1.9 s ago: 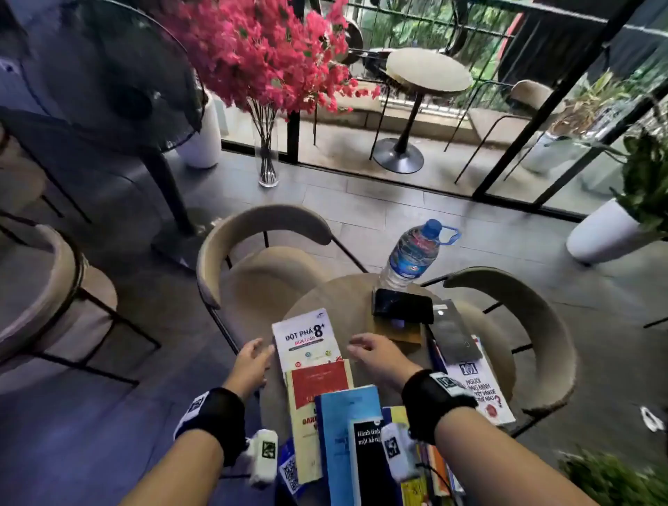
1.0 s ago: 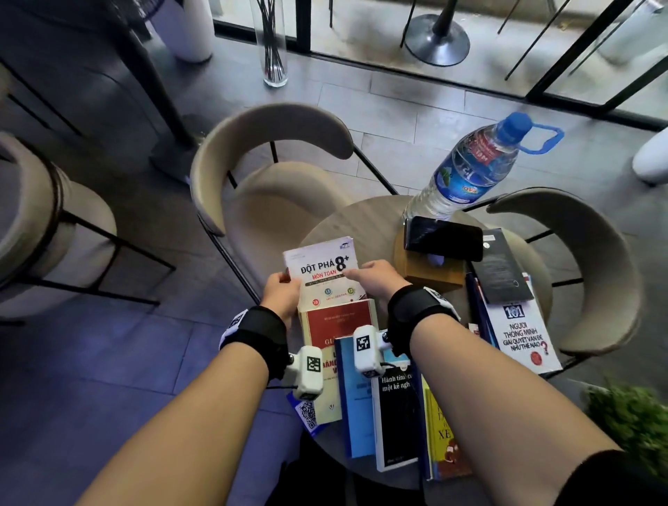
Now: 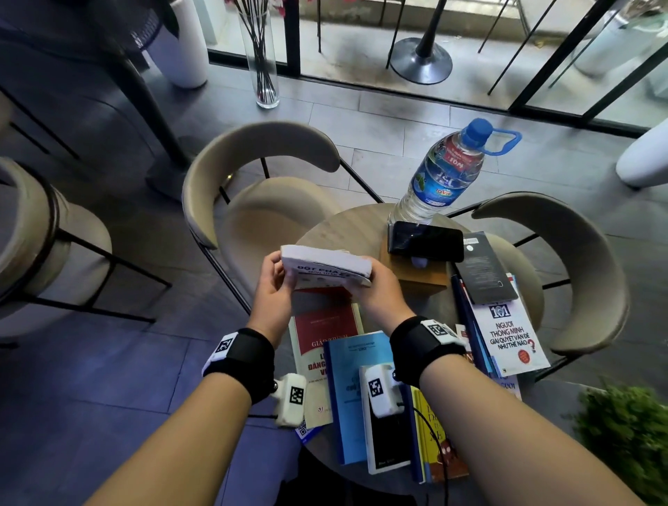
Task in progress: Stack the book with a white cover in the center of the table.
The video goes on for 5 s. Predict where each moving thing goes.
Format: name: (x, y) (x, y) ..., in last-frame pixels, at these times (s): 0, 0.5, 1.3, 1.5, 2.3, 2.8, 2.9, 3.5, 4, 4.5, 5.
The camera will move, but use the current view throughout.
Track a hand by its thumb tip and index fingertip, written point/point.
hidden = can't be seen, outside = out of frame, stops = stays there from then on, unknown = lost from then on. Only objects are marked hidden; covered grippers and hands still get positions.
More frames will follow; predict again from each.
white Đột Phá 8+ book: (326, 270) (366, 274) (429, 304) (446, 303) (431, 286) (443, 283) stops
left hand: (295, 267)/(296, 255) (327, 275)/(332, 254) (383, 305)/(392, 288) (404, 302)/(414, 288) (397, 286)/(405, 273) (414, 286)/(428, 266) (413, 287)/(421, 265) (413, 300)/(393, 268) (384, 327)/(362, 294) (323, 361)/(289, 337) (297, 348)/(291, 341)
right hand: (342, 278)/(347, 263) (384, 286)/(384, 268) (442, 313)/(438, 296) (452, 325)/(451, 296) (431, 301)/(433, 286) (440, 300)/(445, 285) (440, 300)/(444, 285) (452, 296)/(455, 284) (455, 322)/(447, 333) (407, 337)/(402, 338) (354, 326)/(364, 337)

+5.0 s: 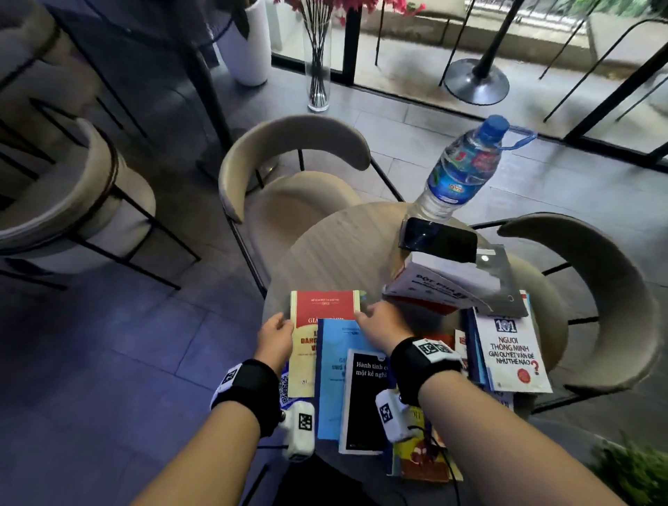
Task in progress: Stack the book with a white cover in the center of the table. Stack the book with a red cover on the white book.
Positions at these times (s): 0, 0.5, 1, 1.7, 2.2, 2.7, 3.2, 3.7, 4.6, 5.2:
red and cream textbook: (315, 334) (314, 332) (301, 317) (315, 270) (323, 287) (359, 286) (420, 295) (436, 296) (441, 293) (443, 291)
left hand: (294, 320)/(291, 315) (295, 315)/(302, 320) (269, 291)/(273, 288) (277, 268)/(282, 258) (295, 306)/(296, 281) (322, 296)/(332, 281) (382, 298)/(386, 276) (403, 294)/(391, 260) (405, 288)/(395, 262) (412, 278)/(401, 258)
right hand: (352, 310)/(361, 325) (342, 311)/(356, 330) (321, 301)/(333, 297) (343, 279)/(346, 262) (350, 293)/(350, 280) (388, 305)/(385, 292) (448, 310)/(448, 298) (458, 311)/(458, 300) (460, 303)/(464, 290) (464, 297)/(464, 287)

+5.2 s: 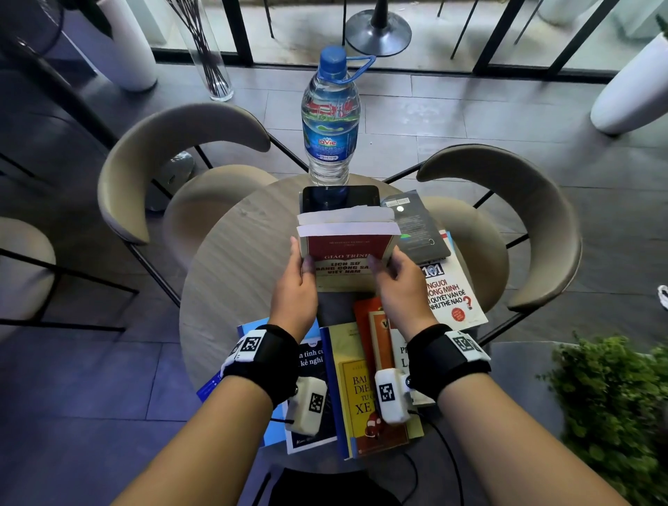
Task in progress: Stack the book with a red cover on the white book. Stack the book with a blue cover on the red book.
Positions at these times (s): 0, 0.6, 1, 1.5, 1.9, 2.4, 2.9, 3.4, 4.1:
blue textbook: (256, 334) (256, 334) (256, 334) (254, 377) (246, 379) (222, 352) (185, 330) (227, 320) (283, 289)
left hand: (311, 253)/(301, 234) (301, 272)/(286, 258) (252, 325)/(233, 310) (256, 348)/(246, 348) (248, 342)/(243, 342) (191, 316)/(198, 307) (147, 298)/(172, 299) (173, 310)/(206, 300) (246, 297)/(250, 283)
right hand: (371, 256)/(372, 245) (372, 268)/(380, 252) (344, 304)/(348, 299) (299, 313)/(308, 309) (304, 312)/(312, 306) (274, 317)/(273, 295) (273, 291)/(269, 277) (280, 312)/(277, 296) (323, 286)/(321, 270)

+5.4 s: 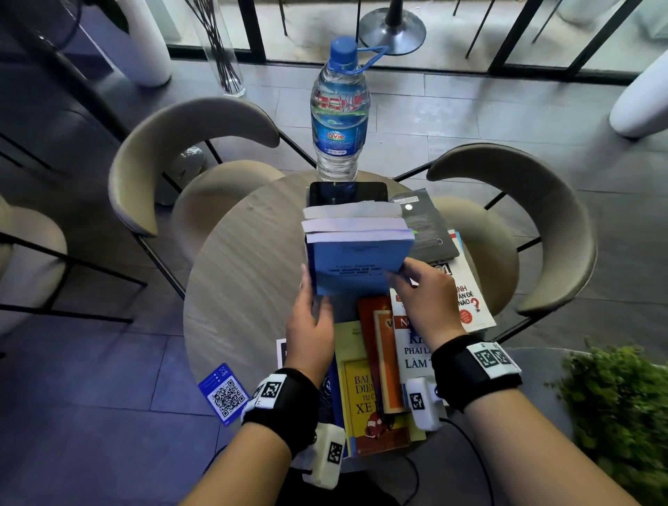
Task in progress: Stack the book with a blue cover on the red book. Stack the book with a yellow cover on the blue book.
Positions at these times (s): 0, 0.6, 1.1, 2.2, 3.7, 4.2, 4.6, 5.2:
blue textbook: (358, 263) (355, 263) (356, 242) stops
pale yellow book with navy spine: (351, 349) (351, 349) (351, 349) (335, 365) (334, 285) (348, 280) (354, 274) (354, 271)
left hand: (329, 297)/(305, 263) (328, 296)/(300, 260) (315, 323)/(301, 302) (310, 360)/(310, 356) (284, 293)/(288, 278) (302, 291)/(297, 271) (314, 287)/(304, 264) (318, 290)/(309, 262)
right hand: (388, 272)/(390, 264) (379, 282)/(382, 259) (389, 294)/(391, 287) (356, 345)/(359, 334) (368, 290)/(373, 274) (382, 282)/(384, 276) (388, 275)/(392, 263) (389, 275)/(395, 259)

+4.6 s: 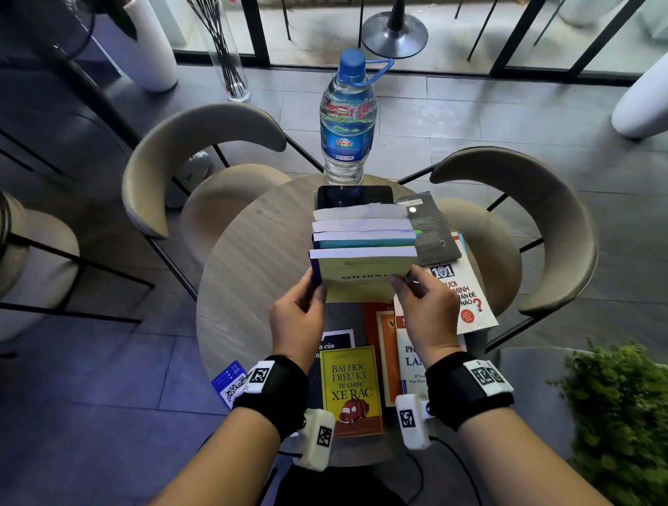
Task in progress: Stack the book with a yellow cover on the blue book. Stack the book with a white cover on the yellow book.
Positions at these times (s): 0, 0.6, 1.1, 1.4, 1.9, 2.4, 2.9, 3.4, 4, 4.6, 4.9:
pale yellow book with navy spine: (362, 274) (359, 272) (360, 274) (368, 254) stops
white Problem Solving 101 book: (458, 287) (458, 287) (458, 287) (458, 287) (458, 287) (455, 288) (458, 297) (467, 333) (463, 322) (396, 282) (346, 288)
left hand: (323, 288)/(314, 266) (327, 290)/(318, 263) (328, 299)/(311, 268) (329, 326)/(311, 302) (416, 329)/(408, 318) (439, 315)/(430, 327) (430, 320)/(433, 331) (429, 336)/(424, 345) (419, 346)/(414, 340) (348, 315)/(354, 300) (311, 316)/(318, 305)
right hand: (395, 275)/(398, 264) (395, 276)/(401, 260) (394, 281)/(399, 262) (405, 306)/(406, 297) (473, 311)/(469, 318) (478, 305)/(480, 320) (483, 322)/(487, 324) (494, 372)/(488, 369) (490, 373)/(490, 366) (423, 324)/(430, 324) (380, 313)/(387, 314)

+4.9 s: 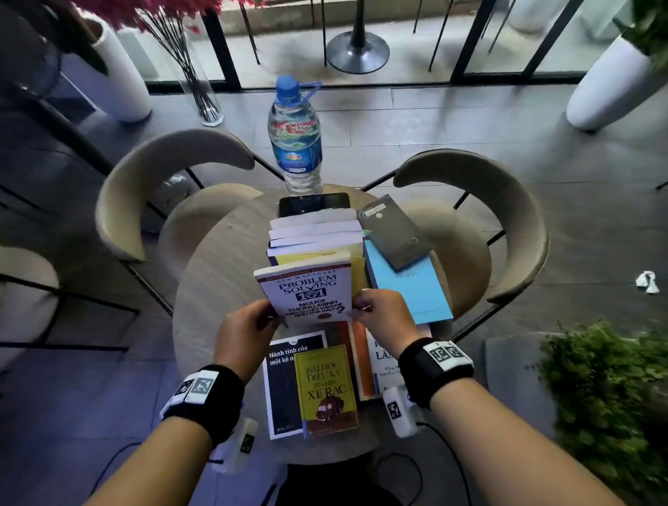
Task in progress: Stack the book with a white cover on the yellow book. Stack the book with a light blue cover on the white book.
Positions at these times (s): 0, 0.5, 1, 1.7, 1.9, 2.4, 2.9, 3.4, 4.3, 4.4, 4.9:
thin light blue book with dark spine: (409, 284) (409, 284) (409, 284) (409, 284) (409, 284) (409, 284) (408, 282) (408, 286) (443, 327) (441, 321) (347, 271)
left hand: (280, 320)/(285, 309) (287, 308)/(287, 305) (296, 298)/(294, 292) (306, 318)/(310, 324) (329, 329)/(329, 334) (370, 318)/(362, 313) (394, 309)/(381, 301) (390, 301)/(384, 302) (397, 340)/(392, 343) (396, 337)/(394, 341) (298, 308)/(300, 297)
right hand: (346, 312)/(353, 312) (345, 304)/(349, 308) (350, 298)/(351, 299) (380, 304)/(377, 302) (379, 313)/(379, 317) (422, 319)/(428, 328) (447, 310)/(450, 308) (431, 297)/(438, 305) (473, 350)/(497, 353) (473, 349)/(497, 351) (386, 312)/(385, 303)

